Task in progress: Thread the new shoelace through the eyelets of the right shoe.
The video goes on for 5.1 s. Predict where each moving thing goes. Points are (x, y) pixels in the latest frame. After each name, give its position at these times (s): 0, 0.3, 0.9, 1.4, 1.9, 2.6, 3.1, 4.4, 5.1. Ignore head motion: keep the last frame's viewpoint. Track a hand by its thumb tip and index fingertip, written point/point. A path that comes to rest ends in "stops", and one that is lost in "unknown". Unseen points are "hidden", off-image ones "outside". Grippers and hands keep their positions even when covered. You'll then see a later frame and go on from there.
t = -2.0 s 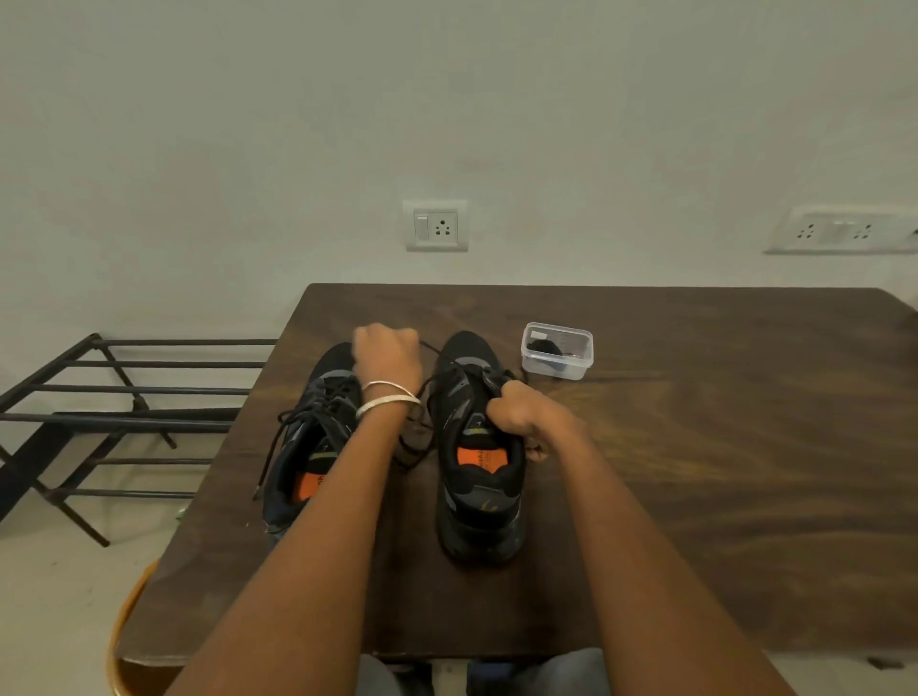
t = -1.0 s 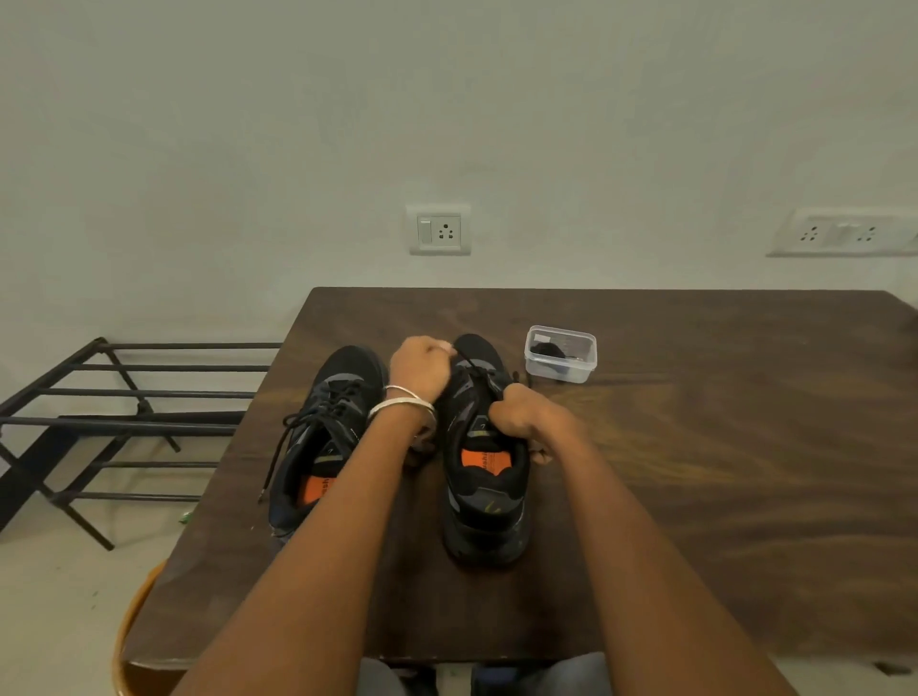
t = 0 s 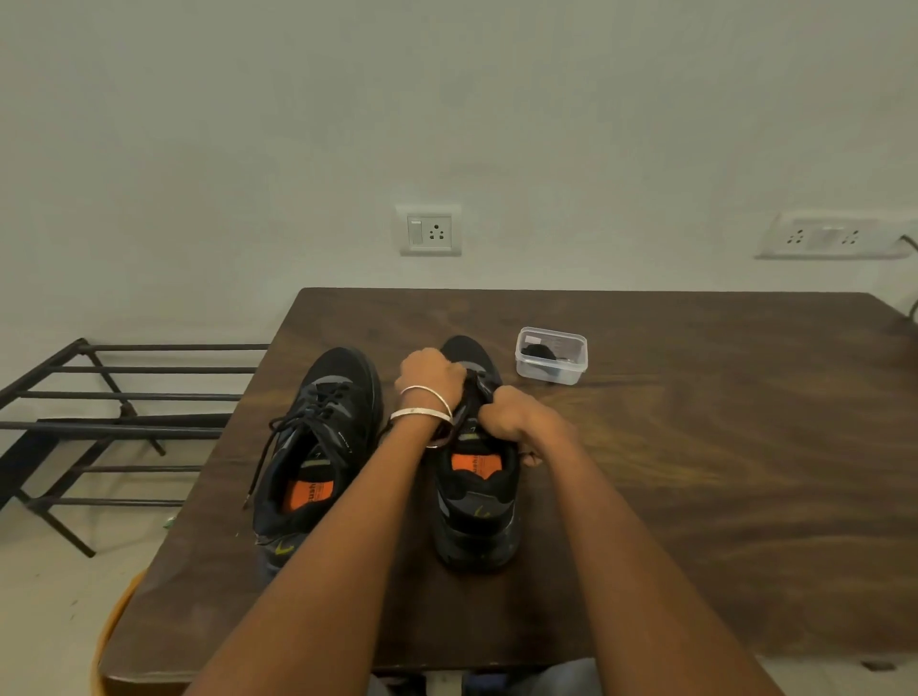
black shoelace: (475, 377) (426, 368) (481, 378) (459, 381) (416, 444) (459, 380) (474, 374) (457, 376) (474, 376)
left hand: (452, 363)/(445, 382) (396, 346)/(409, 363) (465, 370)/(459, 368) (440, 373)/(426, 389) (449, 377)/(431, 386) (457, 394)/(437, 396) (457, 398)/(438, 401) (468, 408)/(448, 406) (466, 406)/(447, 404)
right hand: (482, 413)/(487, 423) (484, 414)/(487, 421) (485, 415)/(491, 424) (482, 414)/(488, 423) (477, 404)/(491, 398) (474, 370)/(471, 370) (497, 368)/(500, 367) (476, 377)/(478, 376) (492, 348)/(490, 336)

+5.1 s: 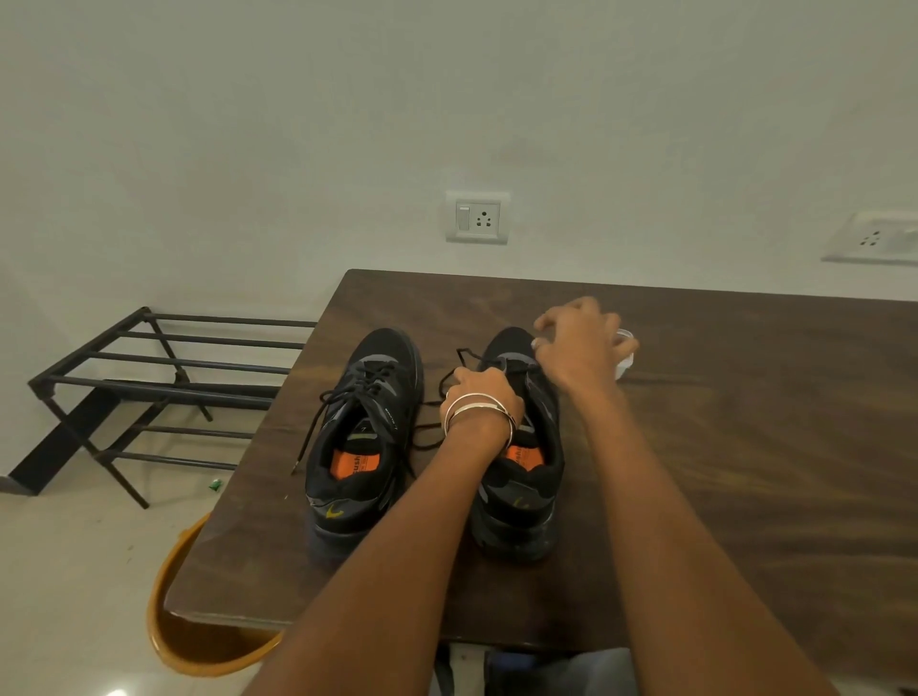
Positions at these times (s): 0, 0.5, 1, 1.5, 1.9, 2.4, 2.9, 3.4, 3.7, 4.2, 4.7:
black shoelace: (519, 364) (505, 366) (567, 335) (520, 364) (534, 368) (505, 367) (532, 368) (570, 417) (509, 370) (532, 343) (570, 287)
right hand: (539, 337)/(538, 325) (514, 370)/(516, 366) (599, 328)/(595, 317) (522, 359)/(521, 356) (550, 348)/(548, 358) (516, 368)/(513, 358) (552, 353)/(551, 357) (532, 350)/(526, 345) (520, 374)/(512, 373) (536, 315)/(528, 314) (610, 228)/(599, 219)

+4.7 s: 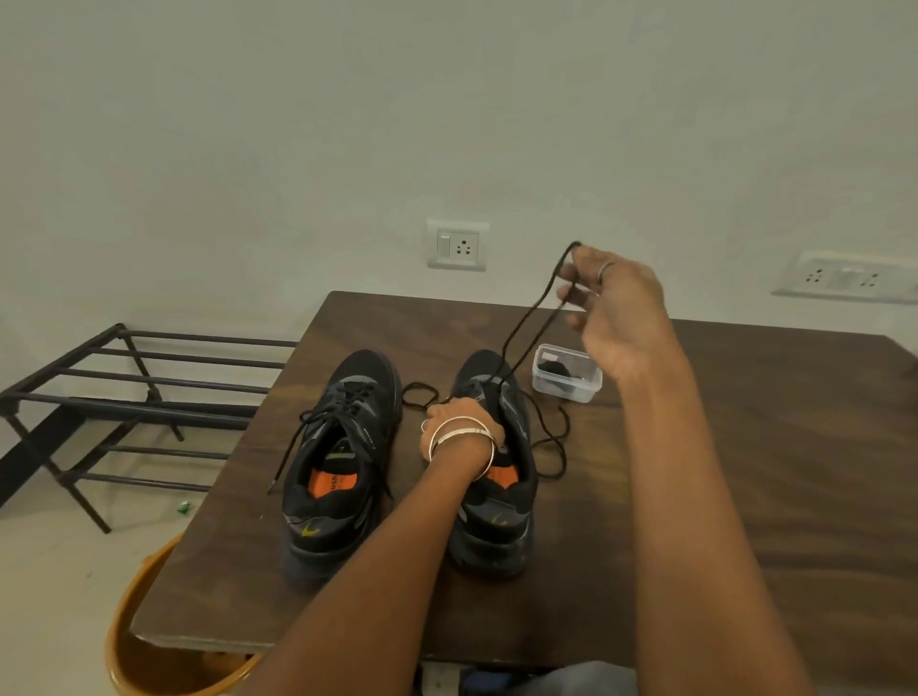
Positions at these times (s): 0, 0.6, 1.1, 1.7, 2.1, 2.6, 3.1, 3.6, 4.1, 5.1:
black shoelace: (538, 316) (487, 386) (542, 372) (540, 428) (484, 388) (524, 375) (561, 421) (565, 422) (553, 434) (545, 397)
left hand: (494, 425)/(458, 417) (485, 421)/(467, 426) (486, 422)/(447, 407) (486, 420)/(450, 406) (488, 422)/(447, 406) (493, 423)/(448, 385) (492, 420)/(453, 372) stops
right hand: (573, 264)/(564, 255) (488, 383)/(492, 374) (563, 328)/(543, 316) (508, 356)/(503, 351) (495, 375)/(497, 380) (529, 362)/(527, 345) (491, 377)/(491, 376) (504, 371)/(507, 380) (555, 355)/(555, 355) (581, 295)/(568, 297)

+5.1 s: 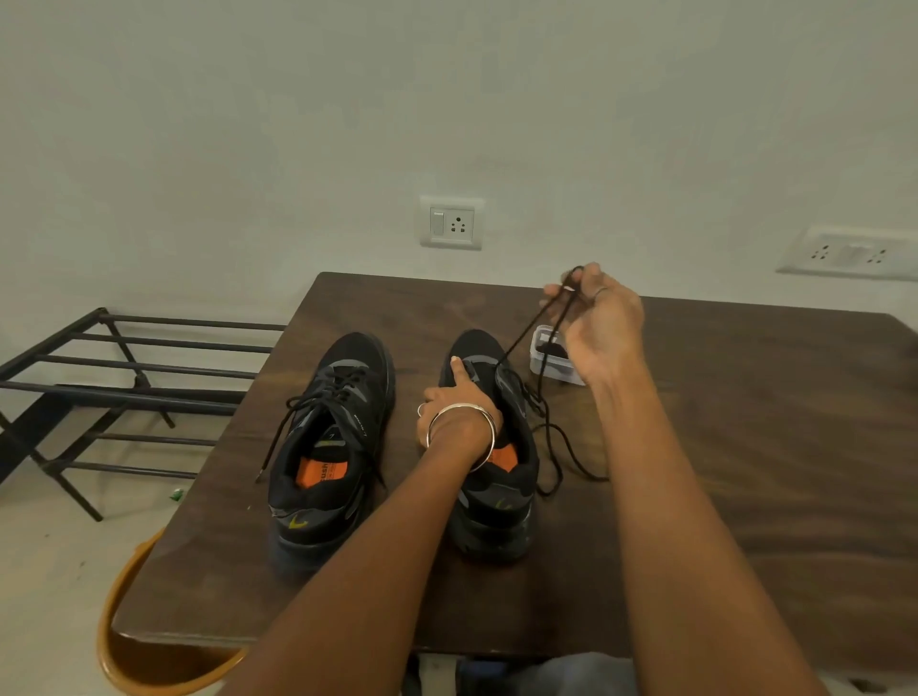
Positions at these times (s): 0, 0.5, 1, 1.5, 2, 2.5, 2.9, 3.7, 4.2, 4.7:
black shoelace: (545, 380) (545, 431) (535, 406) (549, 424) (544, 428) (559, 448) (547, 446) (549, 465) stops
left hand: (499, 407)/(449, 354) (501, 409)/(451, 354) (499, 408)/(449, 355) (501, 406)/(451, 354) (499, 411)/(449, 355) (486, 413)/(463, 375) (474, 357)/(478, 361) (480, 363)/(478, 371) (457, 340)/(461, 336) (478, 362)/(466, 368)
right hand: (584, 272)/(570, 275) (492, 369)/(506, 375) (523, 304)/(508, 311) (541, 350)/(543, 356) (490, 345)/(487, 361) (515, 402)/(506, 410) (498, 374)/(516, 386) (488, 395)/(503, 412) (480, 396)/(496, 413) (483, 393)/(504, 413)

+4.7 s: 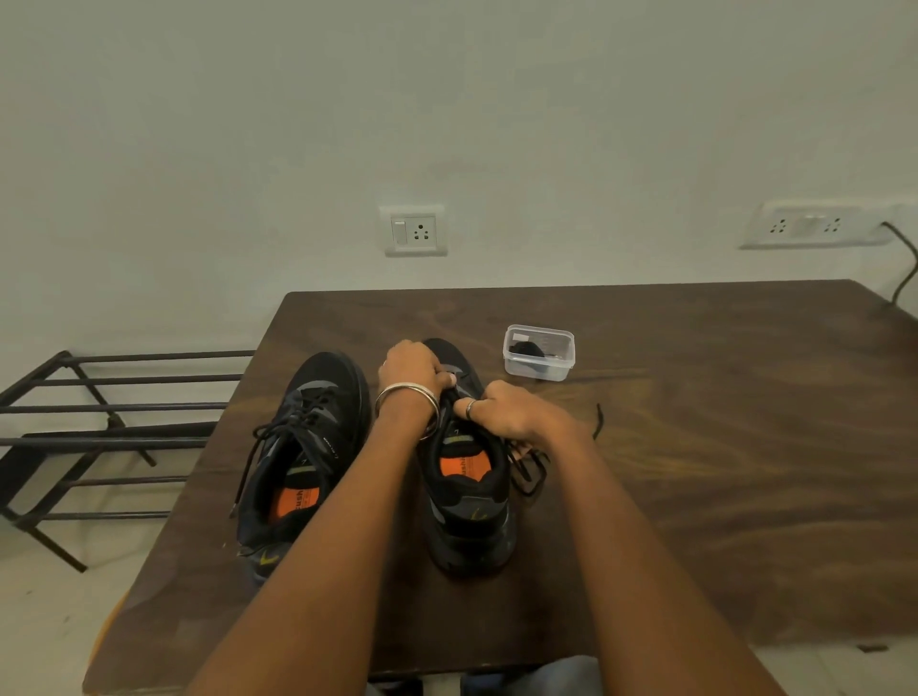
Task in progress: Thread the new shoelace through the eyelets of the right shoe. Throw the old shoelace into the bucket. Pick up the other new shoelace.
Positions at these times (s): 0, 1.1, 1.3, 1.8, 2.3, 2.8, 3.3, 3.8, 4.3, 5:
black shoelace: (526, 465) (521, 436) (517, 442) (508, 353) (323, 297) (55, 421) (154, 558) (210, 668) (210, 668) hidden
left hand: (448, 369)/(437, 376) (439, 348)/(449, 327) (434, 361)/(445, 324) (460, 340)/(467, 325) (243, 259)/(334, 302) outside (61, 586)/(67, 568) (45, 645)/(69, 622) (1, 500)/(10, 477) (406, 343)/(418, 330)
right hand: (454, 401)/(476, 419) (502, 456)/(531, 440) (520, 460)/(527, 444) (526, 341)/(529, 343) (295, 267)/(291, 253) (17, 429)/outside (123, 554)/(125, 536) (117, 566)/(122, 561) (49, 443)/(23, 447) (501, 366)/(487, 360)

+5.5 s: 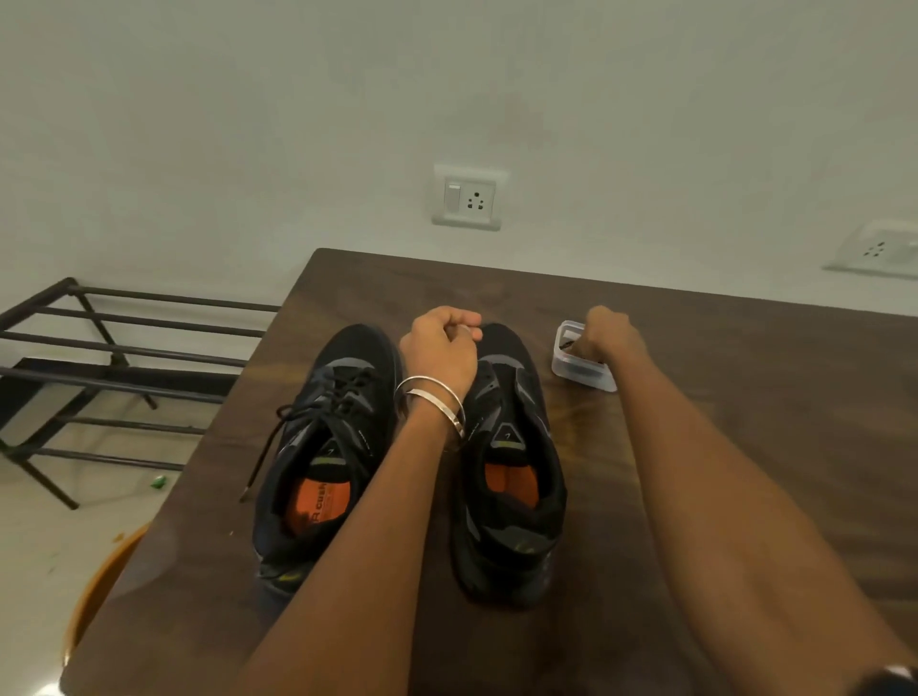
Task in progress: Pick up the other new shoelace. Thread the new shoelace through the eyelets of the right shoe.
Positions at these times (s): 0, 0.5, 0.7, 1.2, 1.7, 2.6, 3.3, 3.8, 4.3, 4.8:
black shoelace: (571, 346) (570, 348) (586, 336) (582, 319) (588, 364) (648, 481) (660, 460) stops
left hand: (454, 328)/(479, 318) (452, 330)/(476, 321) (450, 326)/(473, 315) (532, 328)/(526, 286) (511, 332)/(518, 325) (572, 327)/(575, 318) (512, 377)/(488, 369) (499, 379)/(480, 365) (501, 380)/(486, 370) (489, 377)/(490, 380)
right hand: (574, 347)/(588, 342) (570, 348)/(585, 348) (584, 325)/(591, 332) (606, 309)/(600, 310) (609, 341)/(593, 342) (592, 330)/(586, 323) (513, 352)/(510, 363) (497, 367)/(492, 377) (498, 362)/(495, 371) (497, 369)/(483, 381)

